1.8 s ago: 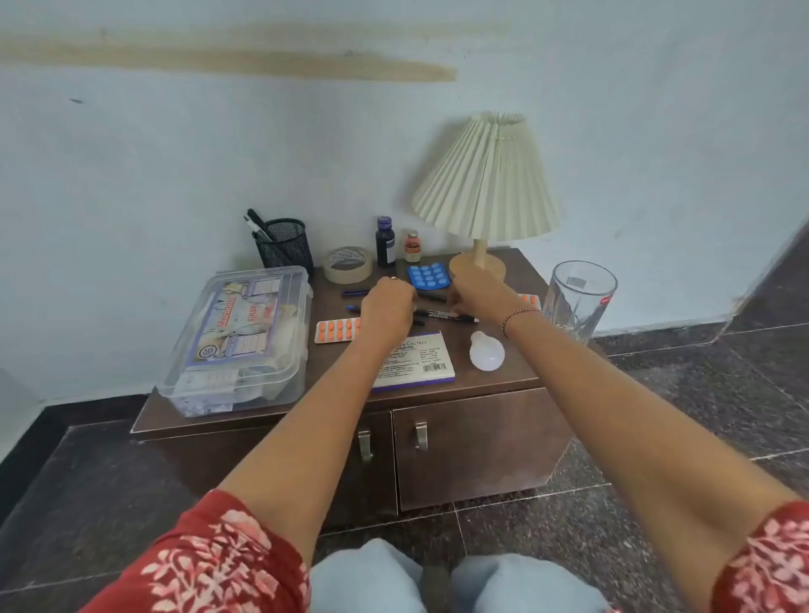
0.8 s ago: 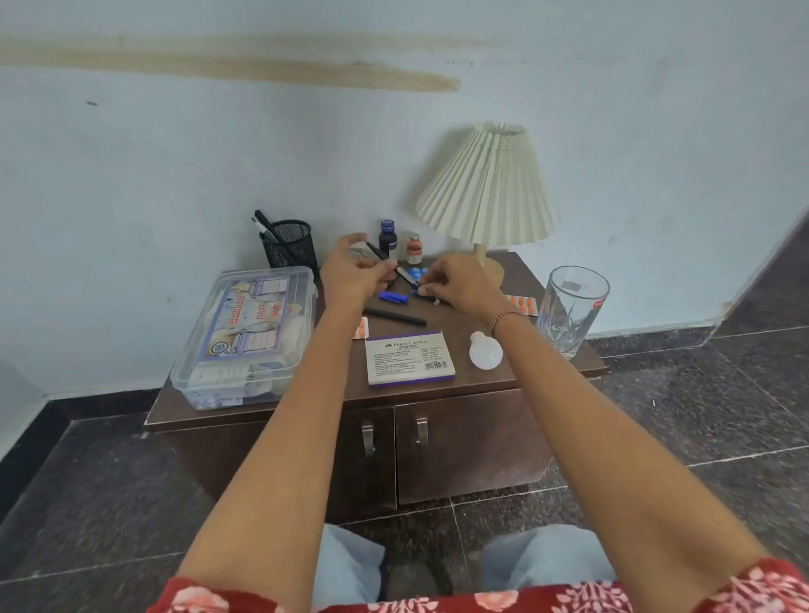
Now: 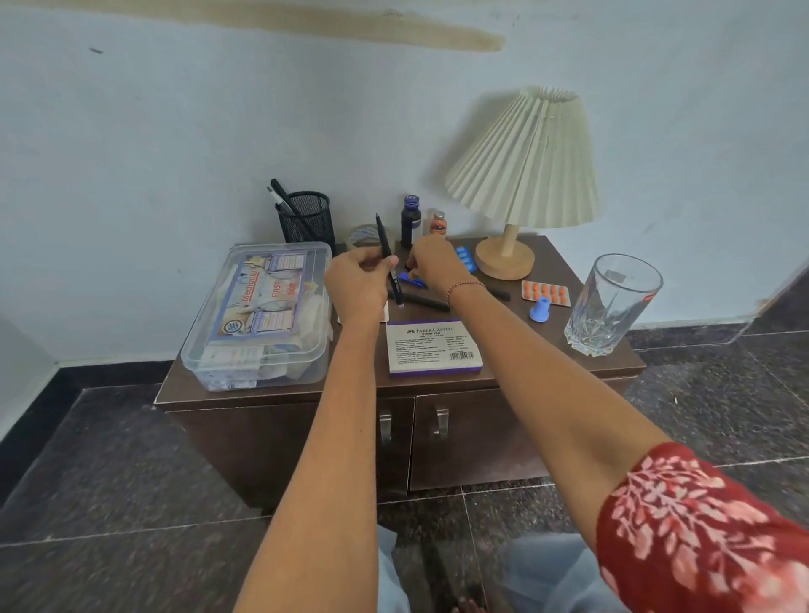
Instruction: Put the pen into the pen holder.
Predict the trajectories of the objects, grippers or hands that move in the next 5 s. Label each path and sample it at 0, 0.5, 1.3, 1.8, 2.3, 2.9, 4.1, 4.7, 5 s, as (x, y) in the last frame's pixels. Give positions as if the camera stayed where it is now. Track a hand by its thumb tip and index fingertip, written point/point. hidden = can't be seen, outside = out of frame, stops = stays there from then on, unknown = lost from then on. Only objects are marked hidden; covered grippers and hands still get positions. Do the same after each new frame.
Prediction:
black marker pen: (388, 259) (384, 259) (418, 257) (422, 249) (422, 246) (422, 243) (418, 256) (397, 232) (348, 155)
blue marker cap: (411, 279) (401, 257) (450, 187) (454, 187) (455, 185) (445, 200) (432, 199) (392, 179) (351, 127)
left hand: (392, 256)/(381, 247) (389, 258)/(380, 249) (420, 260)/(413, 244) (424, 256)/(415, 239) (423, 255)/(416, 239) (417, 248)/(416, 230) (413, 248)/(416, 237) (393, 229)/(390, 221) (342, 156)/(347, 154)
right hand: (413, 265)/(410, 258) (410, 261)/(406, 247) (447, 189)/(460, 160) (451, 189)/(463, 162) (454, 188)/(465, 158) (444, 200)/(451, 174) (414, 233)/(434, 174) (386, 185)/(386, 159) (349, 129)/(352, 115)

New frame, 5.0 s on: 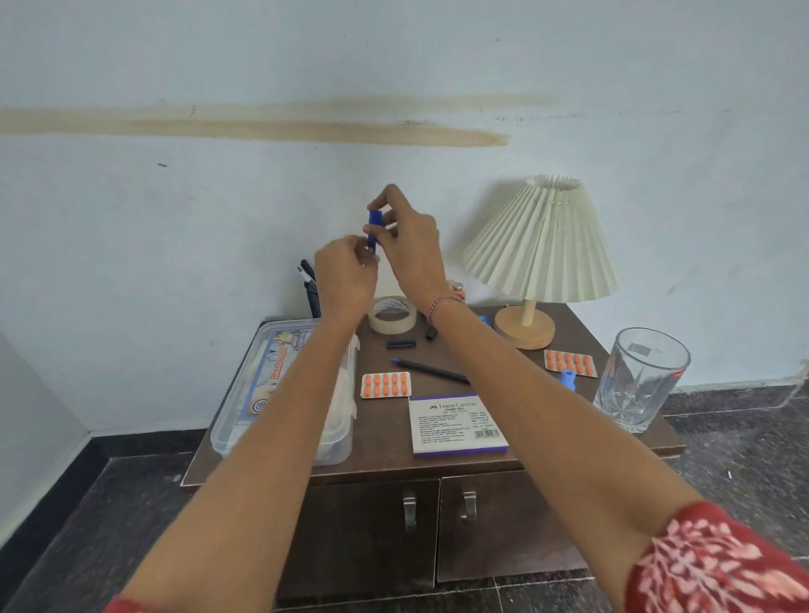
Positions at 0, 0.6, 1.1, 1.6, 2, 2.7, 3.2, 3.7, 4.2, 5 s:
black marker pen: (372, 249) (337, 279) (330, 292) stops
blue marker cap: (374, 226) (337, 260) (322, 272) (315, 276) stops
black pen with blue tip: (431, 370) (431, 370) (431, 370) (431, 370) (431, 370) (431, 370) (431, 370) (439, 372) (435, 368) (384, 318)
left hand: (366, 245)/(370, 243) (332, 260)/(342, 264) (308, 250)/(318, 261) (298, 245)/(306, 260) (299, 240)/(315, 257) (357, 305)/(370, 318) (401, 353)/(401, 361) (413, 343)/(410, 360) (413, 347)/(412, 362) (383, 313)/(376, 311)
right hand: (372, 224)/(375, 212) (342, 253)/(340, 246) (337, 270)/(322, 253) (332, 269)/(324, 256) (347, 259)/(333, 242) (410, 292)/(386, 281) (470, 341)/(449, 331) (448, 351)/(437, 349) (449, 361)/(431, 357) (423, 320)/(418, 308)

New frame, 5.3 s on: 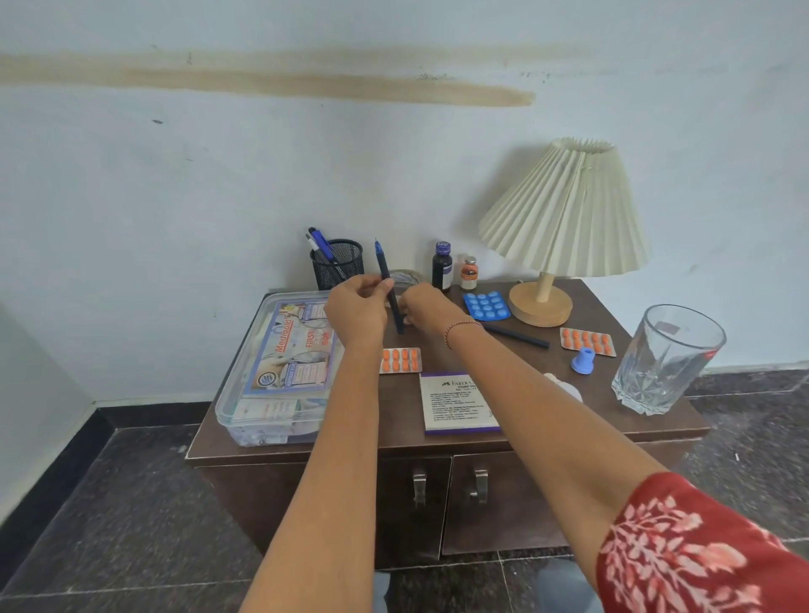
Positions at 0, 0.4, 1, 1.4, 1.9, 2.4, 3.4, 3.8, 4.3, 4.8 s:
black pen with blue tip: (389, 287) (399, 295) (435, 301) (437, 302) (438, 299) (442, 299) (398, 265) (350, 230) (342, 253) (337, 258)
dark pen cap: (410, 311) (408, 300) (478, 249) (475, 250) (466, 262) (456, 261) (402, 227) (355, 194) (334, 230) (325, 235)
left hand: (389, 278)/(380, 275) (400, 284)/(391, 281) (436, 312)/(430, 298) (435, 312)/(432, 295) (438, 308)/(435, 293) (444, 301)/(437, 289) (395, 267)/(390, 262) (342, 212)/(354, 221) (328, 221)/(338, 229) (320, 201)/(329, 220)
right hand: (403, 314)/(404, 308) (412, 304)/(405, 293) (486, 247)/(483, 240) (482, 250)/(481, 239) (471, 261)/(472, 241) (436, 287)/(458, 237) (395, 227)/(402, 207) (352, 198)/(353, 188) (351, 235)/(332, 222) (349, 239)/(343, 222)

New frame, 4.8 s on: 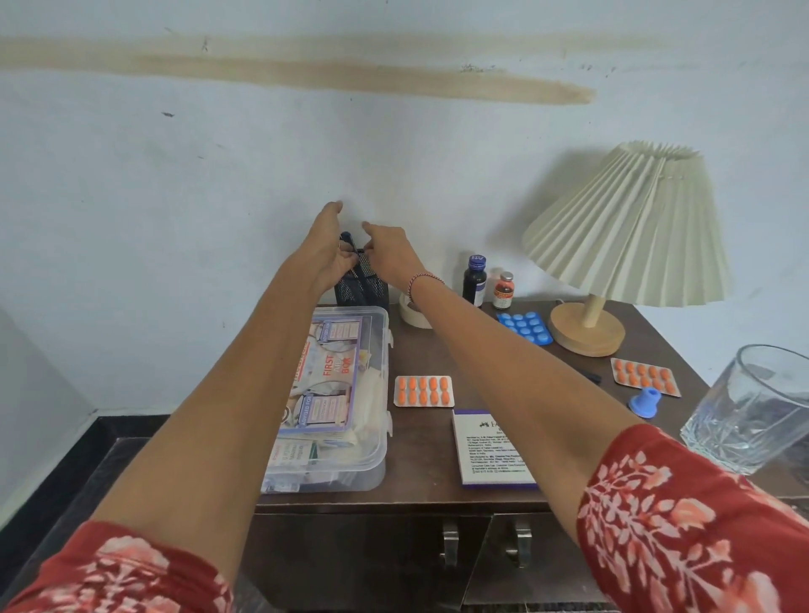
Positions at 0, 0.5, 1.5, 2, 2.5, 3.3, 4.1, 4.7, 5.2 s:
black pen with blue tip: (590, 375) (590, 375) (547, 362) (548, 367) (529, 340) (460, 319) (442, 313) (478, 320) (495, 321)
dark pen cap: (478, 328) (478, 328) (478, 328) (478, 328) (478, 328) (478, 328) (471, 330) (513, 319) (536, 297)
left hand: (346, 208)/(354, 229) (389, 229)/(405, 251) (536, 328)/(523, 348) (533, 333)/(521, 351) (530, 331)/(515, 335) (453, 311)/(444, 305) (439, 310)/(429, 301) (477, 308)/(467, 301) (490, 331)/(483, 311)
right hand: (376, 250)/(369, 230) (442, 257)/(430, 245) (576, 350)/(566, 345) (568, 353)/(557, 348) (552, 346)/(538, 332) (500, 311)/(489, 300) (470, 325)/(464, 312) (509, 308)/(511, 297) (536, 293)/(532, 276)

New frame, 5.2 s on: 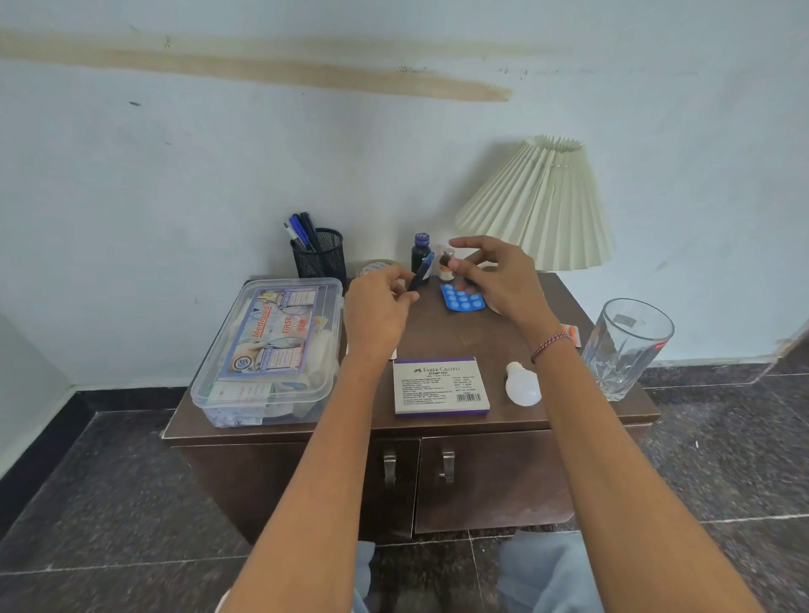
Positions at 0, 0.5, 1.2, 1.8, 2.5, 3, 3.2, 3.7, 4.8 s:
black pen with blue tip: (416, 281) (415, 285) (425, 285) (419, 289) (412, 278) (358, 222) (336, 222) (328, 241) (326, 245)
dark pen cap: (449, 262) (473, 251) (448, 258) (437, 243) (425, 238) (371, 209) (342, 200) (323, 217) (318, 219)
left hand: (418, 291)/(414, 275) (410, 288)/(415, 271) (428, 285)/(426, 271) (425, 301)/(416, 287) (414, 286)/(412, 276) (356, 230)/(356, 220) (341, 228)/(342, 234) (324, 234)/(327, 232) (305, 205)/(319, 218)
right hand: (451, 259)/(451, 246) (458, 257)/(468, 243) (442, 262)/(458, 238) (421, 268)/(443, 219) (414, 263)/(430, 217) (366, 209)/(371, 202) (342, 198)/(344, 191) (335, 220)/(326, 210) (336, 209)/(334, 203)

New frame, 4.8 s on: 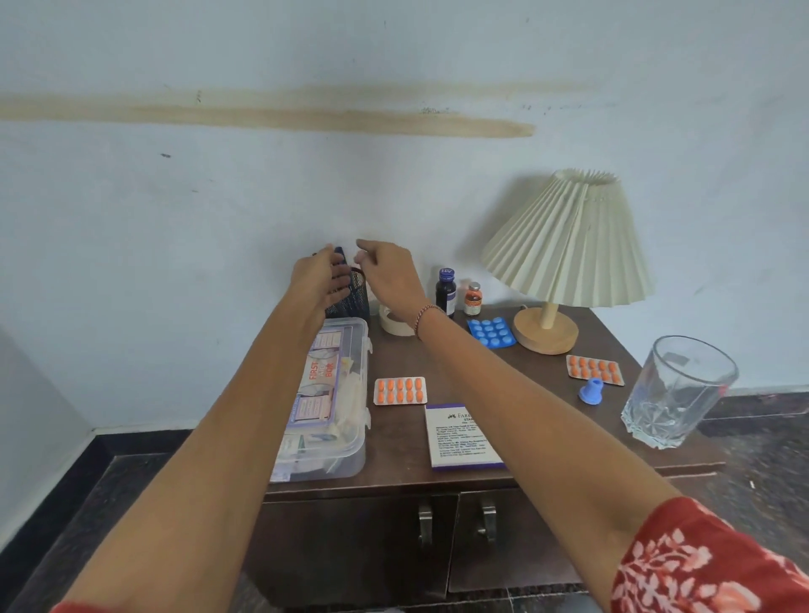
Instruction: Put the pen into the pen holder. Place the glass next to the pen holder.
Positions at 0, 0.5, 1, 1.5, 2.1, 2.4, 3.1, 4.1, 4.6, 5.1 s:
clear drinking glass: (676, 392) (676, 392) (676, 392) (676, 392) (686, 396) (689, 398) (622, 365) (310, 284) (271, 272) (273, 290)
left hand: (331, 247)/(344, 259) (397, 265)/(413, 279) (501, 296)/(521, 307) (608, 302)/(641, 341) (680, 355)/(626, 363) (667, 349)/(631, 361) (589, 310)/(559, 332) (269, 249)/(271, 266) (232, 250)/(238, 264) (249, 267)/(248, 276)
right hand: (363, 251)/(360, 244) (440, 260)/(426, 271) (547, 282)/(519, 287) (756, 274)/(705, 277) (720, 343)/(708, 358) (733, 359)/(715, 368) (673, 312)/(656, 317) (333, 243)/(342, 244) (289, 249)/(301, 244) (295, 273)/(292, 272)

